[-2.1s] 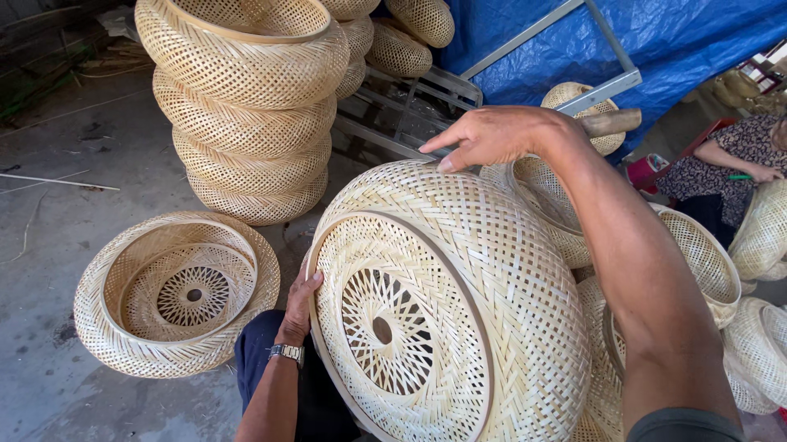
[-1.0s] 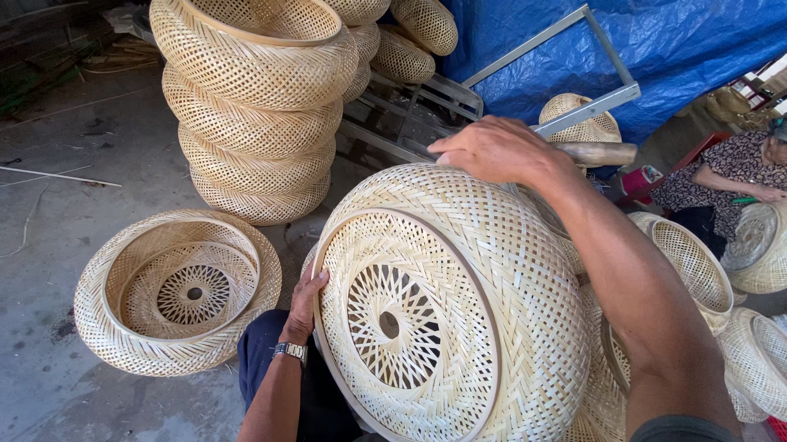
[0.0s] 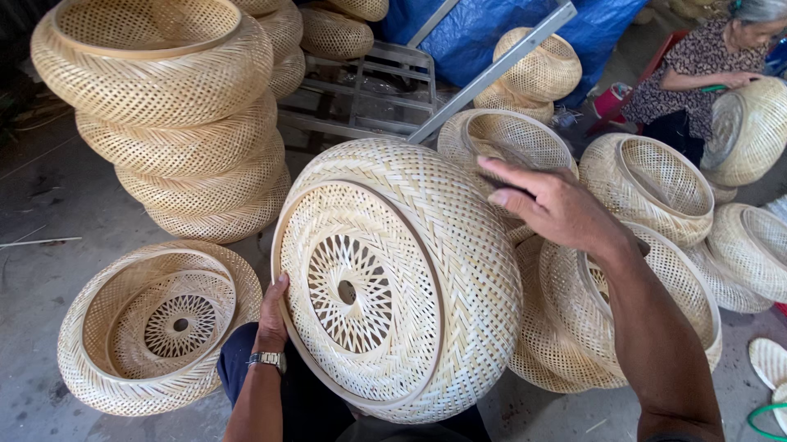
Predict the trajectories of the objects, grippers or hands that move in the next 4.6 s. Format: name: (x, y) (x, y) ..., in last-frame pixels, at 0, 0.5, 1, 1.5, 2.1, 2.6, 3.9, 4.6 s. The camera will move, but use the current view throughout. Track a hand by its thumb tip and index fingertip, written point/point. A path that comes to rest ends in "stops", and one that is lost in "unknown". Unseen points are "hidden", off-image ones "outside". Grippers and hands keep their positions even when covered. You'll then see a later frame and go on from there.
wooden-handled knife: (566, 217) (578, 236) (579, 230) (578, 233) (542, 230) (582, 234) (527, 218) (587, 236)
right hand: (498, 203)/(482, 169) (494, 249)/(475, 213) (489, 253)/(468, 215) (492, 256)/(467, 225) (491, 217)/(475, 198) (495, 244)/(474, 207) (475, 206)/(453, 190) (496, 251)/(470, 217)

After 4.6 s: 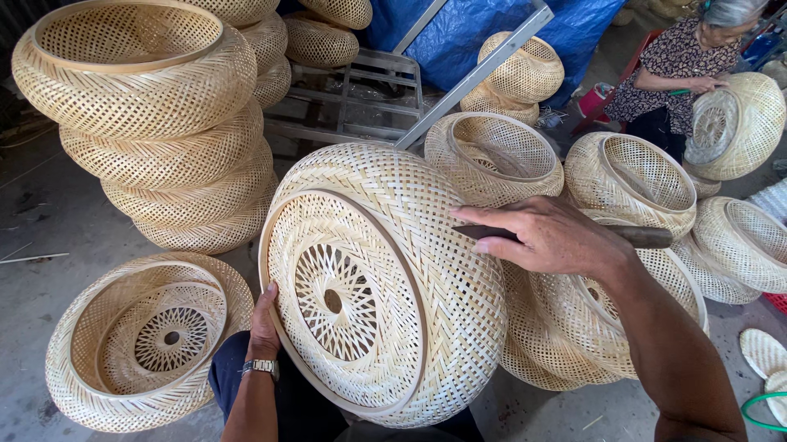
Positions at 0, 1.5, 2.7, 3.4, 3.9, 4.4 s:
wooden-handled knife: (566, 235) (586, 244) (568, 233) (587, 242) (560, 237) (568, 228)
right hand: (479, 252)/(452, 219) (474, 251)/(447, 227) (468, 250)/(442, 220) (464, 202)/(446, 172) (471, 237)/(451, 206) (468, 240)/(446, 223)

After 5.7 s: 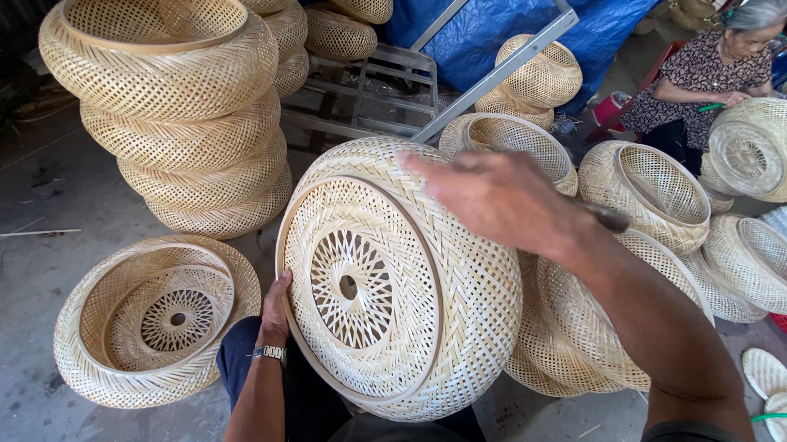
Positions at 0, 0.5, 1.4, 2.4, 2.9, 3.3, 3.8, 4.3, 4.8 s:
round woven bamboo lampshade: (397, 279) (392, 267) (378, 242) (378, 251) (376, 221) (367, 218) (384, 237) (379, 212) (367, 185)
wooden-handled knife: (588, 212) (535, 199) (516, 233) (511, 253) (550, 284) (555, 280) (543, 259) (535, 250) (543, 237)
left hand: (287, 271)/(301, 267) (283, 269)/(300, 266) (290, 305)/(306, 289) (299, 306)/(319, 293) (275, 305)/(298, 283) (232, 303)/(249, 273) (250, 297)/(278, 272) (238, 262)/(267, 241) (203, 283)/(243, 249)
right hand: (437, 190)/(400, 165) (520, 201)/(514, 192) (492, 248)/(494, 206) (467, 263)/(480, 212) (512, 276)/(512, 196) (533, 246)/(521, 181) (500, 199)/(495, 180) (507, 181)/(497, 172) (530, 185)/(505, 166)

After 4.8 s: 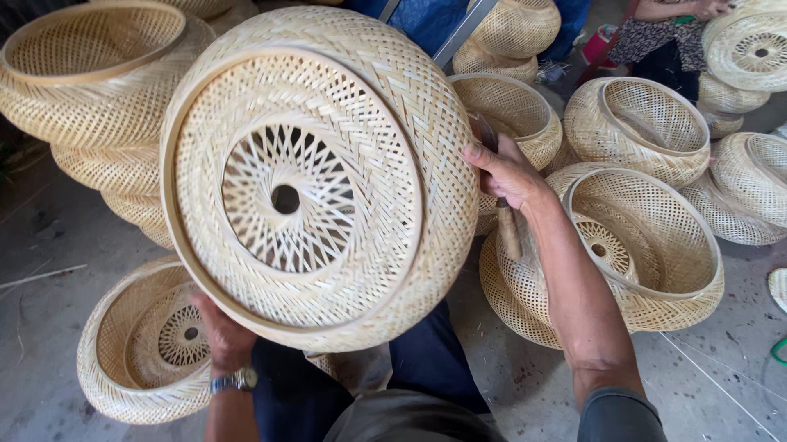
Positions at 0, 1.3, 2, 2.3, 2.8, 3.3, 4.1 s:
round woven bamboo lampshade: (320, 179) (387, 235) (344, 196) (354, 213) (367, 246) stops
wooden-handled knife: (502, 199) (507, 156) (501, 179) (501, 195) (503, 237) (517, 258) (548, 306)
left hand: (182, 304)/(221, 264) (274, 304)/(310, 287) (204, 262)/(239, 238) (222, 264)/(253, 246) (246, 277)/(271, 267) stops
right hand: (473, 149)/(456, 133) (438, 119)/(443, 115) (454, 101)/(456, 122) (453, 124)/(457, 144) (467, 178)/(468, 192) (499, 196)/(496, 182) (476, 293)/(460, 256)

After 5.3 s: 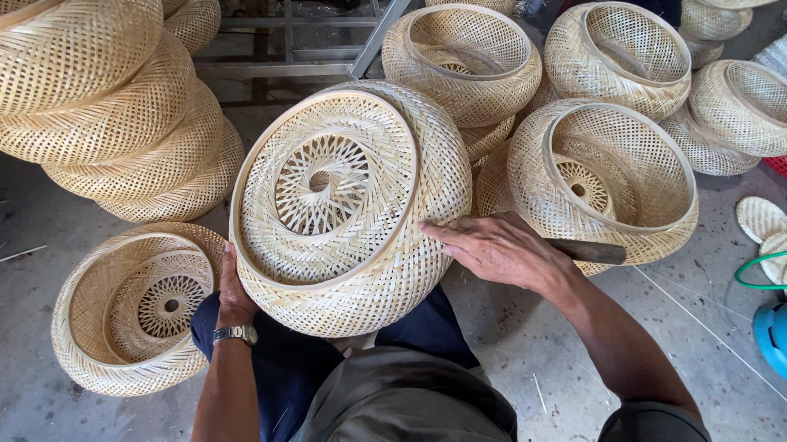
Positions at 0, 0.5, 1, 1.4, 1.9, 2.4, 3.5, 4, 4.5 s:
round woven bamboo lampshade: (350, 209) (350, 211) (354, 203) (330, 151) (321, 129) (342, 126) (347, 148) (343, 147) (342, 144)
wooden-handled knife: (547, 247) (490, 233) (502, 248) (482, 201) (480, 182) (486, 202) (485, 230) (504, 249) (439, 304)
left hand: (226, 246)/(254, 234) (225, 247)/(251, 236) (229, 239)/(255, 228) (194, 205)/(216, 184) (172, 186)/(194, 164) (197, 175)/(203, 156) (231, 218)/(223, 188) (230, 216)/(223, 186) (236, 224)/(219, 184)
right hand: (448, 251)/(420, 223) (453, 226)/(437, 203) (472, 186)/(468, 191) (463, 148)/(462, 151) (478, 125)/(471, 133) (499, 150)/(483, 155) (491, 185)/(476, 192) (503, 181)/(476, 164) (368, 279)/(346, 247)

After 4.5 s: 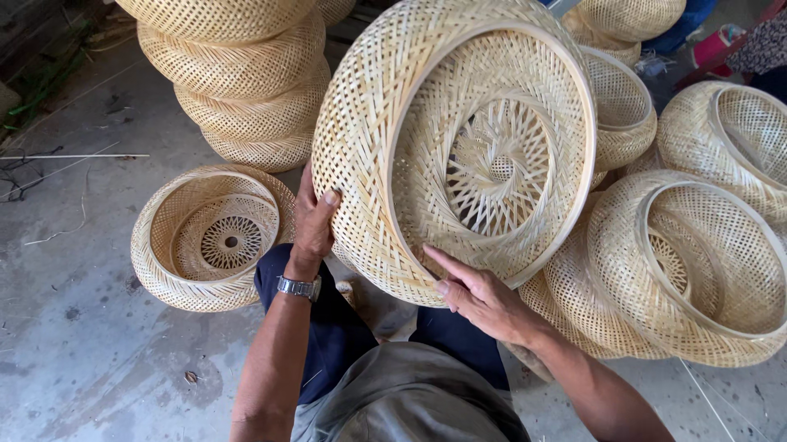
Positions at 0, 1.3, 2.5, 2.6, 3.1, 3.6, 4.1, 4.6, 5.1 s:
round woven bamboo lampshade: (454, 150) (459, 158) (479, 166) (477, 166) (478, 169) (477, 168) (475, 167) stops
wooden-handled knife: (504, 338) (516, 205) (648, 109) (648, 99) (630, 105) (622, 113) (503, 47) (599, 78) (611, 129)
left hand: (336, 194)/(325, 152) (331, 218)/(323, 164) (341, 226)/(331, 159) stops
right hand: (440, 288)/(425, 249) (491, 208)/(488, 158) (454, 106)/(415, 83) (461, 99)/(425, 69) (454, 141)/(411, 114) (446, 137)/(412, 117) (341, 76)/(278, 19) (410, 119)/(366, 68) (429, 95)/(394, 67)

